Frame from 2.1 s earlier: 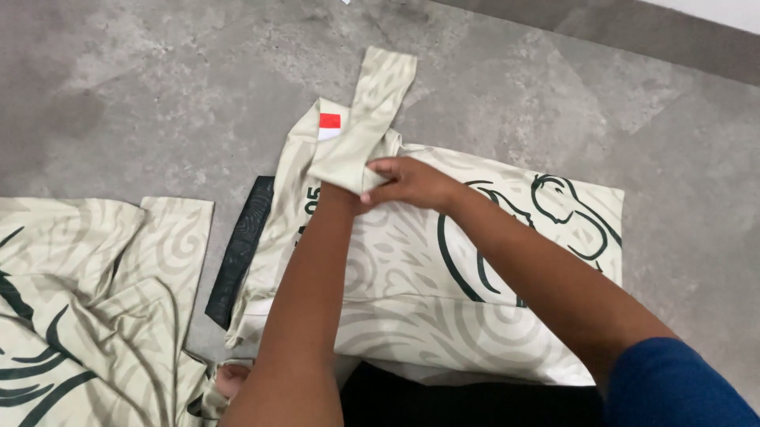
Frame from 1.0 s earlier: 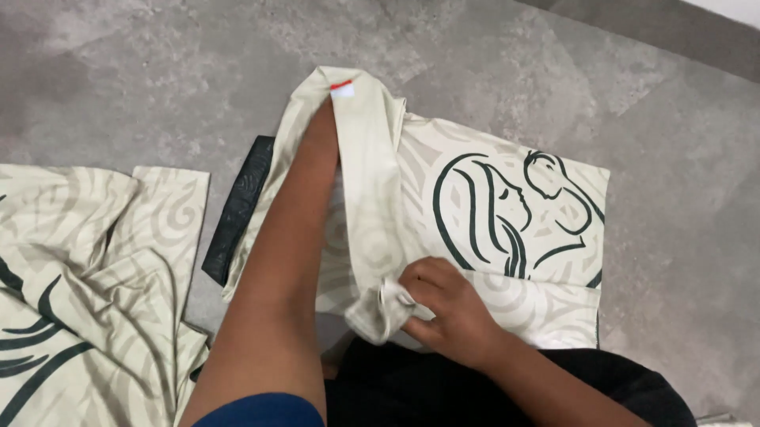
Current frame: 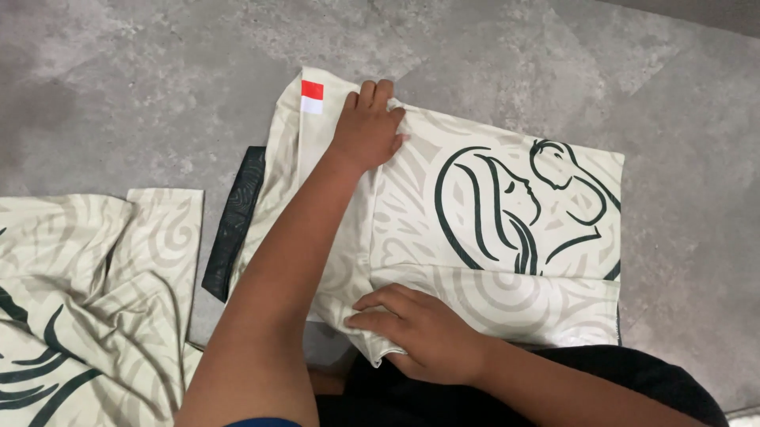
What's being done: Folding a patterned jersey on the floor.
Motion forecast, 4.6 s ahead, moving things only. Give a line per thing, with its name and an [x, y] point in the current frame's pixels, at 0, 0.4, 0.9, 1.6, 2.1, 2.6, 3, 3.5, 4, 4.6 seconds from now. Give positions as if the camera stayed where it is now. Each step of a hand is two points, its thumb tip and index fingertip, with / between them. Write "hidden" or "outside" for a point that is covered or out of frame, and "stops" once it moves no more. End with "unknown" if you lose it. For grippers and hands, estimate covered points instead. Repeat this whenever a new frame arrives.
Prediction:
cream patterned jersey with dark collar: [416, 219] [418, 216] [418, 216] [419, 216] [426, 214] [428, 214] [430, 210] [433, 213] [441, 231] [445, 240]
left hand: [408, 135]/[396, 120] [411, 138]/[399, 92] [356, 102]/[324, 70] [331, 91]/[324, 93] [330, 94]/[328, 79] [394, 126]/[400, 103] [409, 129]/[397, 92] [335, 104]/[335, 93] [315, 144]/[321, 140] [292, 139]/[262, 145]
right hand: [395, 340]/[349, 322] [390, 348]/[354, 336] [392, 347]/[389, 339] [529, 183]/[531, 206] [587, 161]/[593, 187] [556, 149]/[576, 136] [491, 153]/[500, 119] [572, 155]/[584, 149] [586, 204]/[589, 197] [611, 213]/[614, 204]

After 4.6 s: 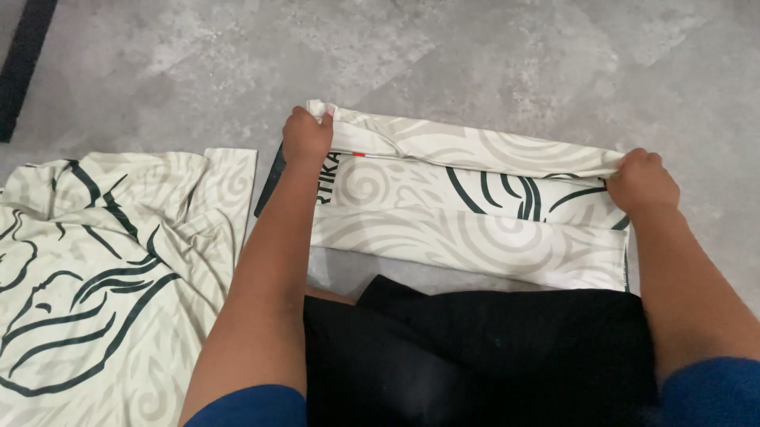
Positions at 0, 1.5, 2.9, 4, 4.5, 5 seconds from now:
cream patterned jersey with dark collar: [457, 199] [435, 188] [430, 185] [433, 163] [447, 167] [447, 165]
left hand: [328, 112]/[305, 118] [387, 159]/[394, 147] [389, 167]/[394, 121] [392, 137]/[393, 134] [458, 139]/[447, 105] [386, 116]/[360, 83]
right hand: [623, 173]/[629, 167] [573, 185]/[582, 180] [623, 180]/[643, 165] [590, 171]/[588, 167] [492, 149]/[495, 115] [572, 144]/[600, 118]

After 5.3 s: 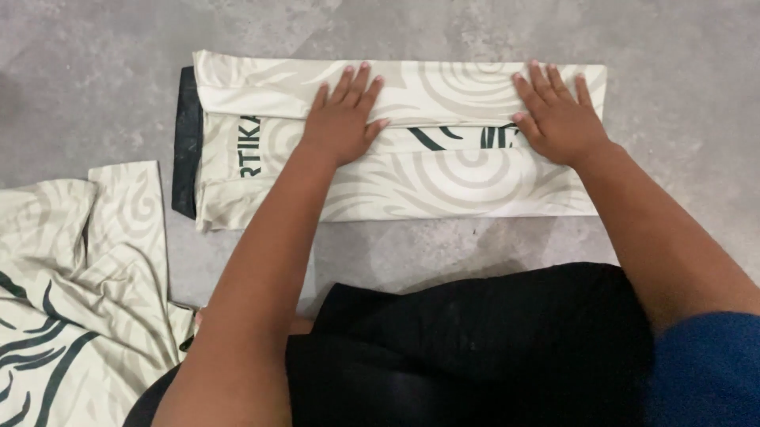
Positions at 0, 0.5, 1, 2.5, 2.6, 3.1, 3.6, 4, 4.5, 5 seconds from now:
cream patterned jersey with dark collar: [398, 140] [409, 148] [402, 138] [384, 146] [388, 148] [402, 143] [393, 145] [342, 141] [349, 143] [366, 140]
left hand: [383, 119]/[375, 78] [214, 177]/[199, 179] [294, 160]/[287, 141] [543, 103]/[599, 90] [548, 98]/[574, 91] [454, 72]/[458, 68] [460, 83]/[477, 61] [446, 70]/[459, 54] [492, 91]/[516, 68] [501, 53]/[504, 62]
right hand: [519, 115]/[519, 75] [586, 156]/[618, 127] [572, 135]/[573, 110] [581, 184]/[607, 185] [576, 181]/[610, 177] [502, 184]/[522, 179] [469, 193]/[456, 162] [451, 218]/[427, 167] [455, 210]/[437, 192] [528, 181]/[549, 181]

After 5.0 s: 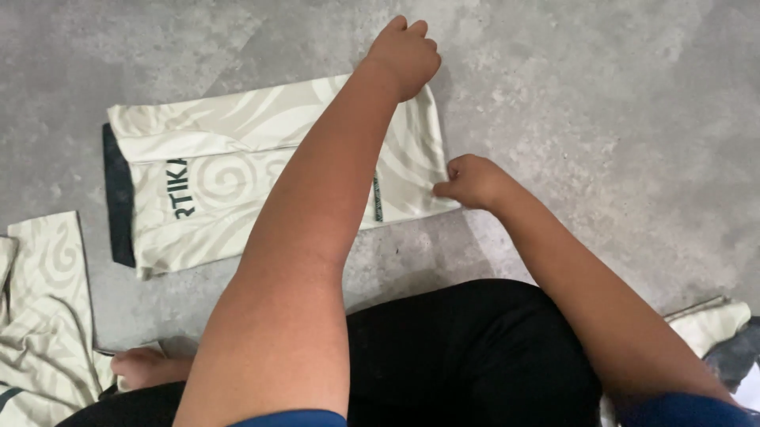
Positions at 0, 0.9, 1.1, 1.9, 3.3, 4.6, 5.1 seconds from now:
cream patterned jersey with dark collar: [273, 164] [367, 162] [353, 152] [320, 166] [299, 180] [305, 188] [297, 180]
left hand: [402, 68]/[408, 75] [376, 109]/[379, 91] [338, 90]/[336, 79] [226, 145]/[241, 128] [237, 209]/[231, 200] [206, 154]/[216, 162] [202, 151]/[207, 158]
right hand: [435, 190]/[455, 188] [426, 194]/[413, 183] [391, 203]/[370, 182] [288, 253]/[265, 241] [307, 228]/[267, 186] [337, 117]/[343, 103] [335, 102]/[347, 112]

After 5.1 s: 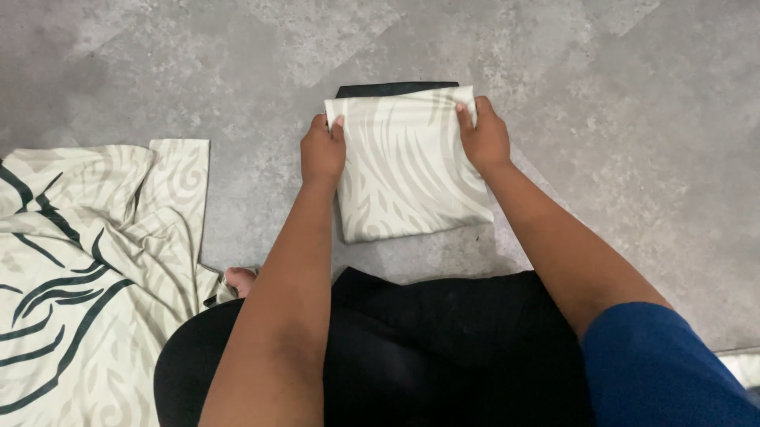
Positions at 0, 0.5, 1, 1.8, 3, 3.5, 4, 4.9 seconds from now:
cream patterned jersey with dark collar: [406, 164] [407, 165] [411, 163] [385, 161] [416, 166] [418, 165] [417, 172] [413, 172]
left hand: [338, 121]/[333, 129] [343, 126]/[325, 131] [363, 121]/[341, 109] [400, 117]/[399, 134] [353, 162]/[339, 153] [351, 112]/[344, 99] [347, 109]/[342, 114] [351, 117]/[332, 99]
right hand: [461, 105]/[465, 115] [452, 126]/[479, 128] [448, 117]/[455, 118] [441, 117]/[411, 125] [476, 133]/[488, 133] [488, 102]/[481, 103] [486, 100]/[480, 105] [450, 107]/[464, 84]

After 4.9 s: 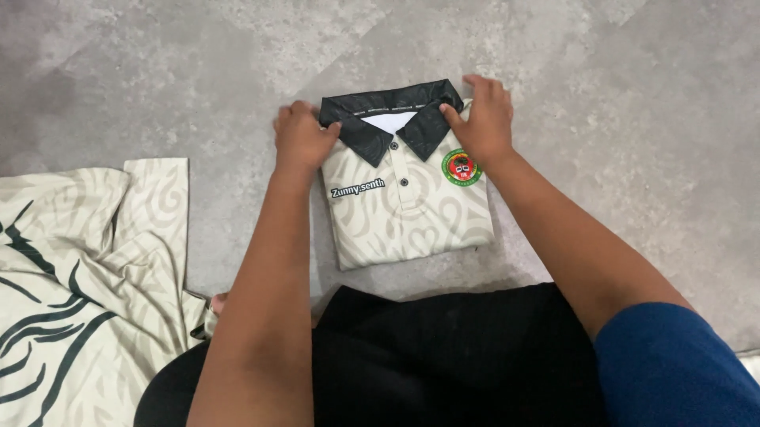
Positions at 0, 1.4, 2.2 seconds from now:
cream patterned jersey with dark collar: [406, 178] [399, 173] [579, 201]
left hand: [338, 123]/[317, 105] [334, 153]/[320, 155] [512, 178]/[499, 147]
right hand: [443, 109]/[457, 84] [446, 144]/[456, 153] [705, 183]/[692, 160]

